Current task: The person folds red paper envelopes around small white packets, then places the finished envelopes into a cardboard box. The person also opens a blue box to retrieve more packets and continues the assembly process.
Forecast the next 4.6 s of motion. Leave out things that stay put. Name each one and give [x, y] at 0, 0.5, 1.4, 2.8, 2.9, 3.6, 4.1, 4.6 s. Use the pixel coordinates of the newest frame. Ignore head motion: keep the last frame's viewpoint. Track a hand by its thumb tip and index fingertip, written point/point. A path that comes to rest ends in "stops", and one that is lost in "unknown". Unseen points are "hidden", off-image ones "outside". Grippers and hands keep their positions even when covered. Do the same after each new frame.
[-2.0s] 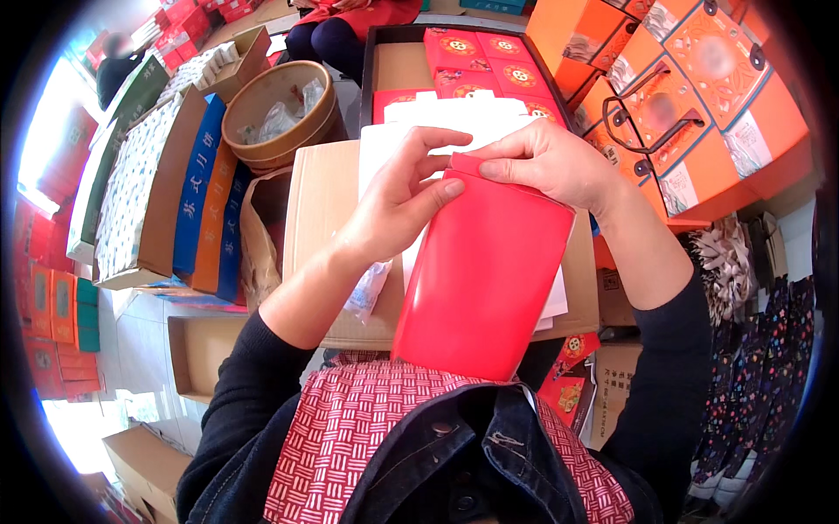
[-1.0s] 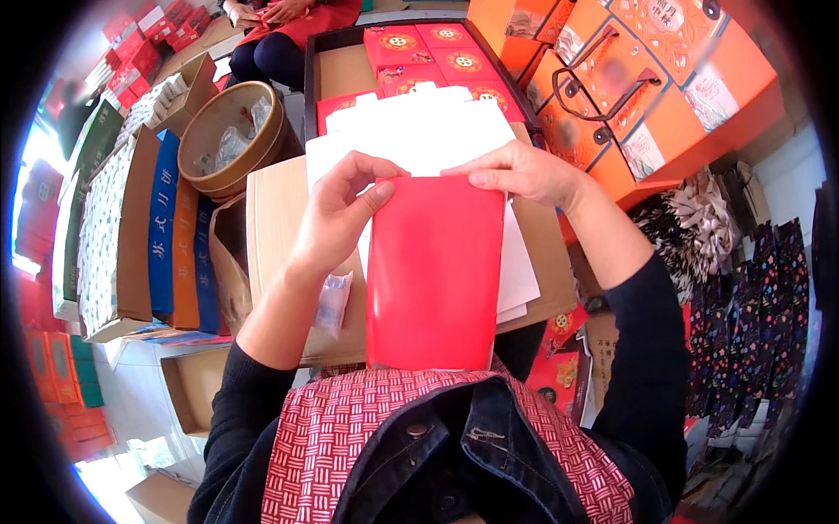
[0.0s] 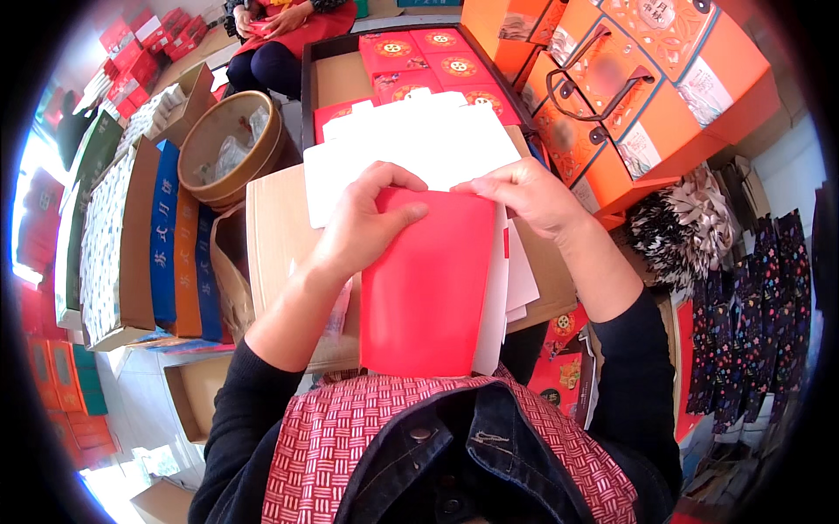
red paper envelope box: [430, 282] [424, 279] [419, 271] [416, 274] [416, 273] [424, 281] [428, 284] [421, 279]
left hand: [420, 209]/[416, 191] [410, 196]/[401, 187] [394, 191]/[387, 182] [396, 209]/[383, 185] [396, 208]/[383, 185] [403, 214]/[393, 192] [410, 225]/[401, 199] [388, 216]/[383, 194]
right hand: [473, 185]/[461, 192] [485, 173]/[458, 176] [488, 221]/[473, 192] [473, 254]/[474, 214] [473, 255]/[473, 215] [502, 219]/[495, 184] [499, 207]/[490, 192] [496, 234]/[479, 204]

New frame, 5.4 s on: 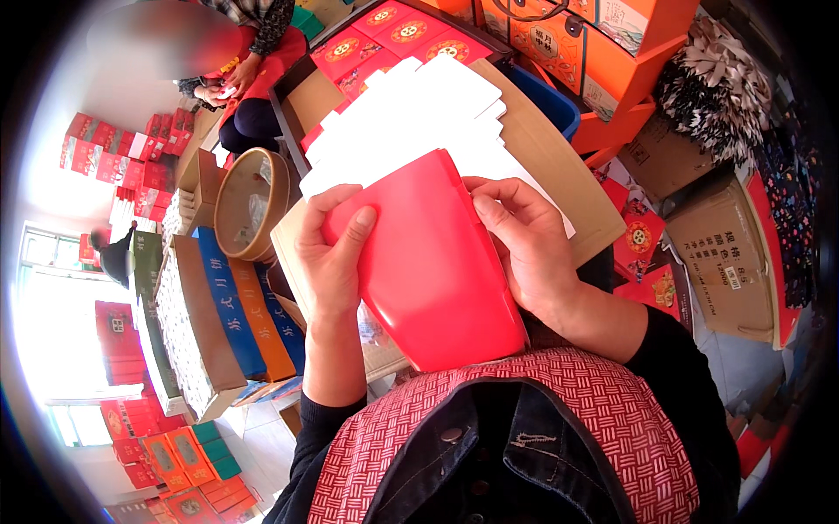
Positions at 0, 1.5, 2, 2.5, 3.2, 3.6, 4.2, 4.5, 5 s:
red paper envelope box: [426, 262] [421, 271] [416, 268] [409, 271] [401, 271] [399, 272] [393, 274] [392, 278] [387, 220]
left hand: [369, 211]/[358, 196] [419, 173]/[435, 168] [393, 162]/[407, 164] [382, 168]/[394, 166] [378, 170]/[388, 172] [376, 173]/[386, 173] [372, 174]/[385, 180] [373, 176]/[388, 178] [316, 125]/[335, 122]
right hand: [479, 199]/[471, 193] [447, 223]/[448, 205] [486, 279]/[469, 236] [484, 266]/[466, 235] [472, 292]/[470, 241] [474, 295]/[469, 259] [468, 304]/[457, 263] [467, 300]/[457, 258] [478, 216]/[460, 162]

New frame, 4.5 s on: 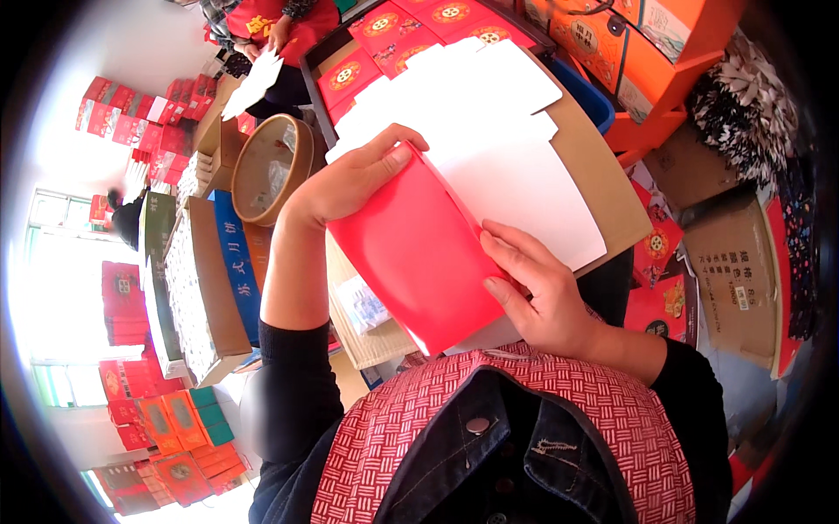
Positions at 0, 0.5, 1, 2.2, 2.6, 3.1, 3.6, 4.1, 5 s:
red paper envelope box: [419, 252] [426, 190] [465, 286] [302, 257] [322, 201] [438, 259] [456, 253] [457, 247] [445, 247]
small white and blue packet: [362, 305] [362, 305] hidden [362, 371] hidden hidden hidden hidden hidden
left hand: [410, 146]/[423, 151] [360, 87]/[378, 88] [355, 241]/[372, 230] [271, 311]/[275, 299] [268, 279]/[277, 264] [374, 248]/[370, 208] [399, 201]/[411, 186] [392, 189]/[403, 177] [379, 185]/[382, 172]
right hand: [494, 282]/[488, 238] [520, 196]/[506, 140] [561, 213]/[539, 168] [388, 356]/[330, 326] [177, 160]/[169, 66] [478, 206]/[488, 128] [478, 158]/[465, 150] [463, 151]/[445, 115] [437, 150]/[431, 108]

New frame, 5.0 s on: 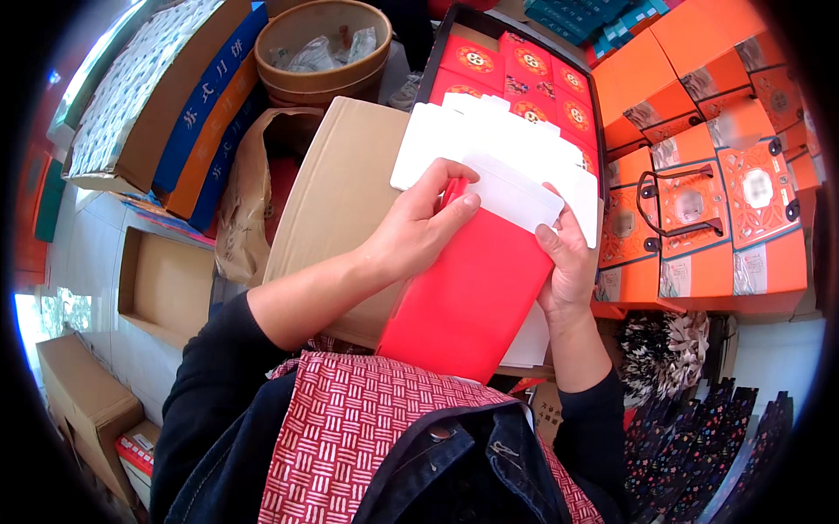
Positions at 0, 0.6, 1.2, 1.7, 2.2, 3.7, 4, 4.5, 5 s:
red paper envelope box: [465, 288] [469, 295] [474, 296] [475, 302] [481, 298] [481, 307] [481, 309] [474, 315] [491, 301]
left hand: [472, 199]/[472, 185] [472, 209]/[475, 219] [482, 208]/[489, 215] [486, 218]/[491, 216] [489, 226]/[484, 163] [490, 226]/[474, 215] [490, 229]/[474, 218] [497, 257]/[491, 233] [482, 171]/[497, 190]
right hand: [538, 226]/[544, 185] [549, 259]/[537, 244] [549, 232]/[552, 191] [544, 232]/[538, 228] [510, 220]/[491, 203] [577, 255]/[554, 234] [566, 271]/[559, 241] [549, 285]/[545, 263] [533, 258]/[544, 225]

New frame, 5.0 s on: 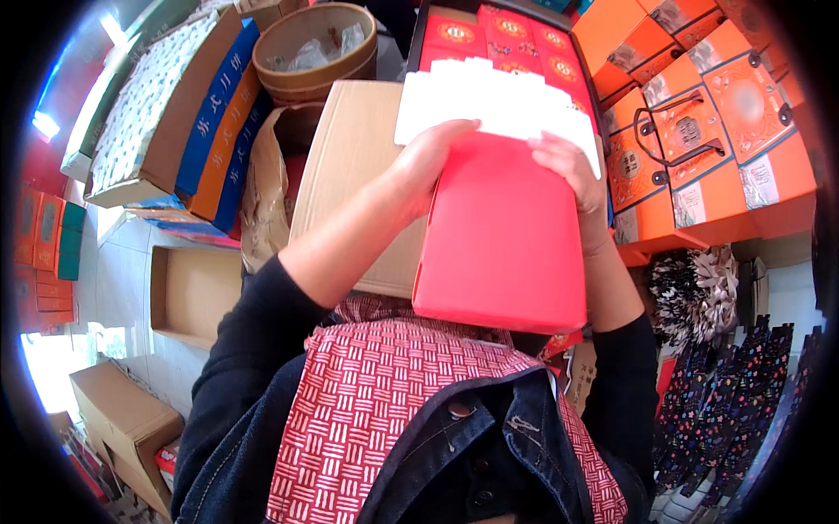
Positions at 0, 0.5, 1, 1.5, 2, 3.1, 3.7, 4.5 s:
red paper envelope box: [501, 233] [532, 125] [628, 269] [552, 327] hidden hidden hidden hidden
red envelope blank with white inside: [496, 118] [496, 118] [496, 118] [496, 118] [496, 118] [513, 191] [498, 245] [489, 230]
left hand: [470, 113]/[488, 131] [481, 139]/[479, 154] [509, 173]/[513, 158] [427, 170]/[431, 160] [413, 229]/[427, 185] [419, 248]/[416, 236] [453, 216]/[454, 193] [471, 254]/[458, 212]
right hand: [534, 187]/[536, 152] [539, 187]/[526, 178] [598, 325]/[613, 299] [545, 343]/[546, 342] [613, 297]/[624, 283] [567, 280]/[574, 288] [529, 185]/[537, 177] [496, 214]/[471, 194]

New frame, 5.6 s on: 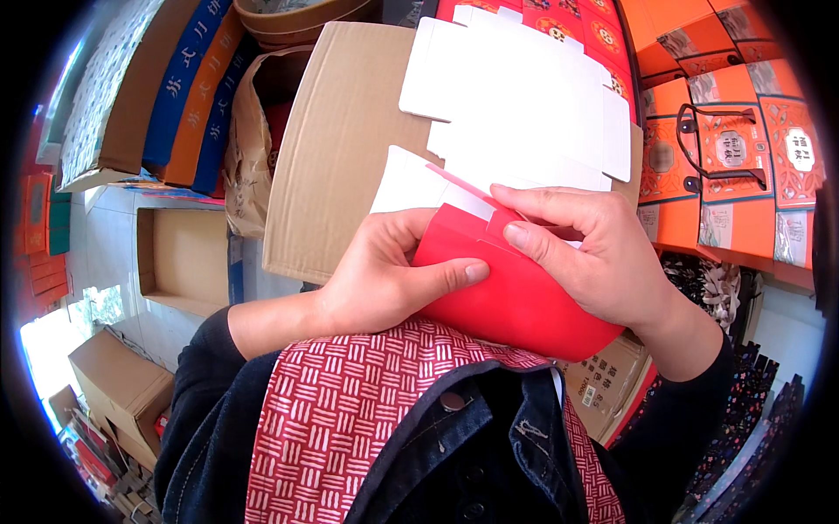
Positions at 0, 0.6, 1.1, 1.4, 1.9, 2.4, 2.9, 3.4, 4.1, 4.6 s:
red envelope blank with white inside: [505, 282] [489, 283] [508, 278] [509, 279] [507, 275] [499, 277] [497, 283] [492, 280] [496, 279] [494, 177]
left hand: [483, 268]/[486, 237] [477, 262]/[483, 237] [476, 233]/[486, 232] [477, 231]/[490, 231] [474, 226]/[487, 227] [465, 219]/[482, 228] [467, 227]/[475, 241] [459, 226]/[470, 225] [462, 229]/[461, 227] [539, 43]/[499, 50]
right hand: [518, 233]/[499, 198] [519, 243]/[499, 213] [538, 233]/[523, 219] [537, 236]/[510, 206] [547, 225]/[516, 207] [548, 236]/[536, 224] [541, 250]/[515, 233] [536, 249]/[501, 226] [544, 275]/[519, 194] [603, 265]/[597, 200]

